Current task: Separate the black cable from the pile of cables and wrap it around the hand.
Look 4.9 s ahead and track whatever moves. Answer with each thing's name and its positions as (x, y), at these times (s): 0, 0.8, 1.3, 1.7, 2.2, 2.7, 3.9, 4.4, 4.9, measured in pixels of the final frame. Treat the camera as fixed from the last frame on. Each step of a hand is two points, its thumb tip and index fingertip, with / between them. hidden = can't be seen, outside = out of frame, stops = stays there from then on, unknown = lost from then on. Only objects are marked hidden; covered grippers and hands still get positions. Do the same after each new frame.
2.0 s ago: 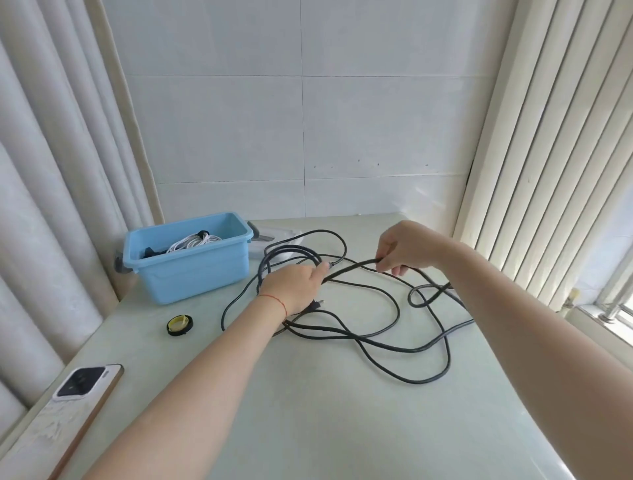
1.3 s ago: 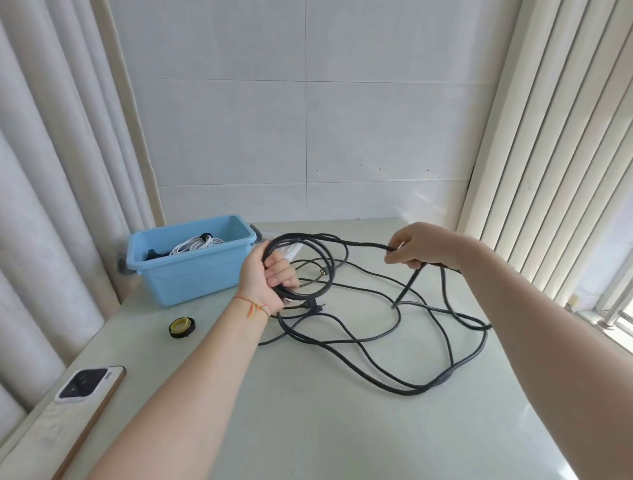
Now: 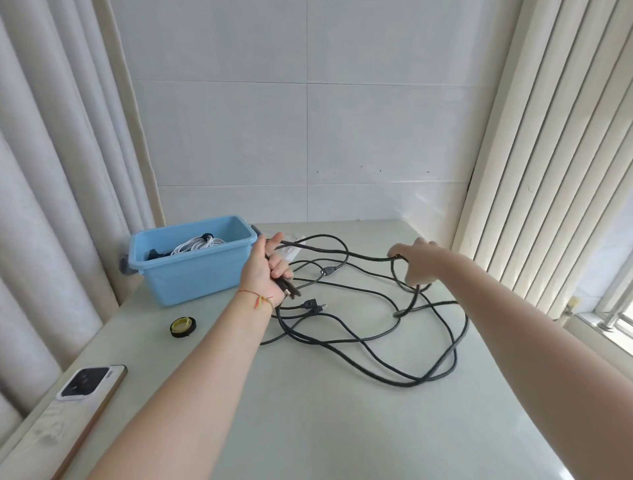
thick black HDMI cable: (289, 277) (311, 285) (263, 261) (314, 252) (297, 246) (307, 223) (328, 87) (287, 100) (263, 16)
left hand: (266, 235)/(283, 236) (299, 240)/(295, 270) (226, 235)/(228, 259) (289, 209)/(279, 243) (269, 212)/(270, 240) (289, 189)/(297, 197) (364, 105)/(355, 117) (338, 102)/(322, 101) outside/(301, 11)
right hand: (415, 274)/(393, 255) (344, 269)/(349, 266) (465, 238)/(473, 227) (434, 237)/(425, 236) (401, 220)/(400, 219) (356, 246)/(351, 254) (367, 113)/(389, 114) (383, 139)/(380, 145) (397, 48)/(380, 24)

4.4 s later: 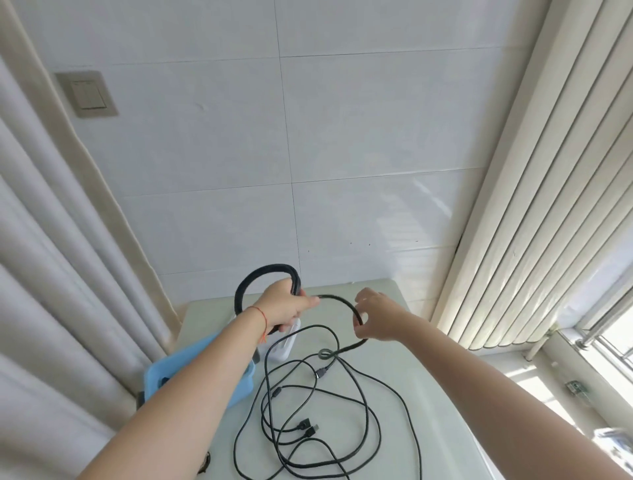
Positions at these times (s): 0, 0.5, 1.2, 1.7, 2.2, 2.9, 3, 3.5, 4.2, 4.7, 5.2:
thick black HDMI cable: (269, 293) (239, 253) (289, 267) (275, 273) (285, 328) (294, 332) (305, 296) (273, 276) (256, 283) (280, 276) (296, 297)
left hand: (316, 298)/(301, 298) (287, 222)/(275, 235) (314, 237)/(305, 255) (317, 252)/(309, 266) (337, 304)/(303, 322) (310, 276)/(286, 301) (287, 244)/(277, 277) (234, 260)/(240, 273) (220, 276)/(225, 279) (276, 235)/(281, 252) (327, 285)/(317, 299)
right hand: (359, 328)/(357, 327) (368, 267)/(352, 235) (357, 204)/(348, 197) (346, 211)/(341, 218) (355, 230)/(360, 242) (379, 313)/(387, 321) (363, 307)/(373, 316) (379, 263)/(394, 272) (380, 277)/(395, 277) (351, 327)/(359, 327) (304, 329)/(316, 342)

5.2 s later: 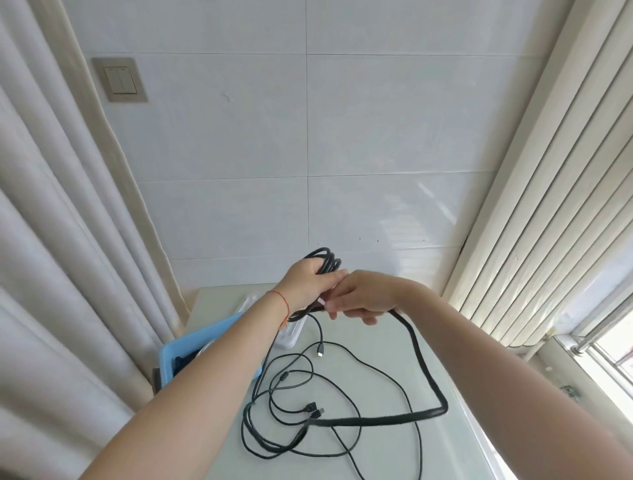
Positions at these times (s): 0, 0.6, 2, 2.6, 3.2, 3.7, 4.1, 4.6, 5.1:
thick black HDMI cable: (318, 279) (301, 287) (317, 259) (298, 262) (320, 317) (299, 306) (345, 330) (297, 318) (303, 317)
left hand: (347, 270)/(337, 282) (326, 265)/(307, 273) (314, 232)/(315, 238) (317, 262)/(312, 273) (343, 283)/(330, 297) (286, 274)/(285, 288) (336, 286)/(332, 306) (267, 292)/(271, 307) (287, 284)/(296, 301)
right hand: (326, 308)/(336, 321) (424, 323)/(428, 335) (345, 311)/(338, 286) (404, 217)/(411, 228) (348, 285)/(346, 283) (452, 285)/(445, 283) (357, 280)/(358, 305) (406, 334)/(413, 341) (407, 342)/(407, 344)

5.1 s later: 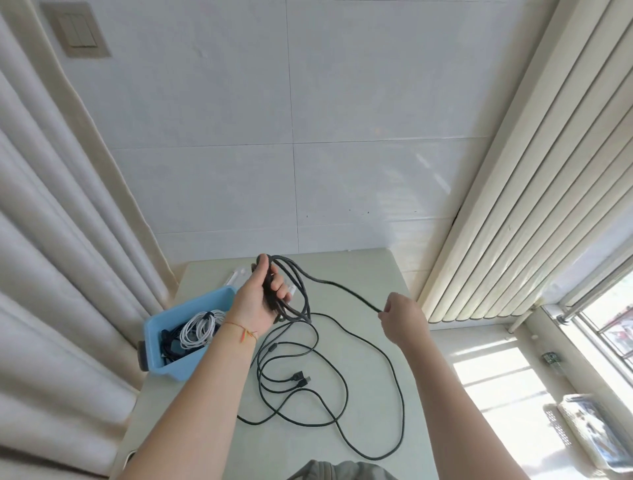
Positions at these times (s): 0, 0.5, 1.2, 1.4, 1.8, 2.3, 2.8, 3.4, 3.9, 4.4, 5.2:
thick black HDMI cable: (284, 289) (283, 294) (309, 338) (320, 342) (296, 307) (263, 295) (276, 298) (303, 334) (261, 286) (271, 290) (305, 376)
left hand: (265, 255)/(274, 272) (324, 297)/(316, 295) (308, 304)/(295, 318) (314, 310)/(316, 308) (267, 266)/(260, 290) (259, 258)/(260, 277) (308, 290)/(304, 306) (295, 285)/(282, 308) (217, 245)/(234, 264) (314, 302)/(304, 308) (310, 336)/(312, 342)
right hand: (390, 312)/(391, 315) (308, 319)/(308, 338) (311, 298)/(330, 315) (315, 286)/(334, 310) (342, 290)/(353, 323) (346, 345)/(348, 346) (306, 342)/(307, 330) (325, 281)/(344, 292) (349, 330)/(351, 328) (312, 352)/(314, 357) (294, 309)/(311, 328)

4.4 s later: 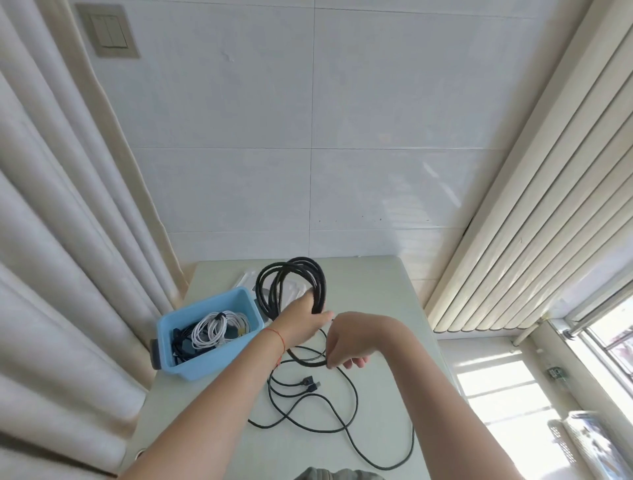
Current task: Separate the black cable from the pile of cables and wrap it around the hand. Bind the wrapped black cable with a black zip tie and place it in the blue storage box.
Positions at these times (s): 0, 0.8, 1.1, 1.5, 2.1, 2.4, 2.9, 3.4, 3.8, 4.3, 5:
thick black HDMI cable: (292, 294) (327, 382) (322, 380) (304, 387) (276, 400) (262, 416) (269, 410) (244, 412) (249, 406) (243, 398) (252, 388)
black cable tie strap: hidden hidden (207, 405) (207, 405) (207, 405) (226, 404) (258, 402) (249, 403) (253, 396) (276, 374) (300, 392)
yellow cable tie roll: hidden hidden (206, 403) (206, 403) (206, 403) hidden hidden hidden (245, 404) (244, 402) hidden
left hand: (333, 308)/(323, 313) (333, 341)/(334, 348) (328, 346)/(325, 346) (299, 353)/(295, 357) (263, 379)/(258, 390) (240, 402)/(237, 404) (258, 393)/(256, 401) (244, 399)/(251, 406) (241, 397)/(243, 406) (232, 396)/(228, 405) (226, 381)/(223, 381)
right hand: (332, 358)/(334, 363) (317, 314)/(332, 334) (321, 312)/(337, 332) (300, 331)/(311, 345) (311, 375)/(308, 374) (294, 415)/(291, 415) (294, 381)/(287, 379) (244, 405)/(246, 394) (256, 405)/(256, 391) (274, 376)/(274, 382) (295, 377)/(307, 386)

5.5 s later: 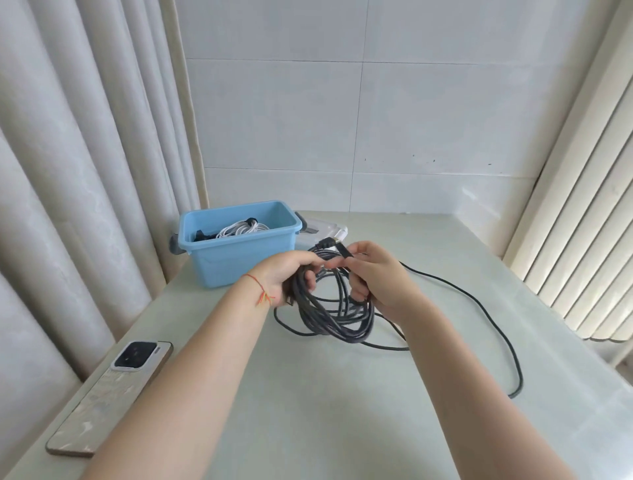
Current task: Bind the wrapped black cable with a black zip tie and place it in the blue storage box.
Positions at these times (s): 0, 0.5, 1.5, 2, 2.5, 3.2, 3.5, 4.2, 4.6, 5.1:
thick black HDMI cable: (333, 295) (331, 268) (333, 260) (334, 260) (327, 229) (337, 253) (338, 257) (322, 271) (318, 271) (328, 270)
black cable tie strap: (341, 249) (317, 238) (326, 240) (332, 247) (347, 242) (352, 251) (344, 252) (319, 247) (316, 242) (327, 239)
left hand: (324, 264)/(322, 267) (335, 246)/(330, 250) (320, 229)/(334, 236) (329, 234)/(342, 239) (348, 241)/(357, 244) (350, 266)/(349, 269) (351, 266)/(339, 259) (332, 256)/(334, 263) (330, 250)/(323, 261) (330, 245)/(329, 256)
right hand: (349, 262)/(348, 256) (327, 240)/(324, 242) (338, 240)/(337, 239) (354, 241)/(353, 233) (349, 222)/(351, 231) (342, 258)/(337, 249) (344, 244)/(344, 242) (333, 275)/(329, 259) (332, 271)/(320, 261) (333, 265)/(333, 256)

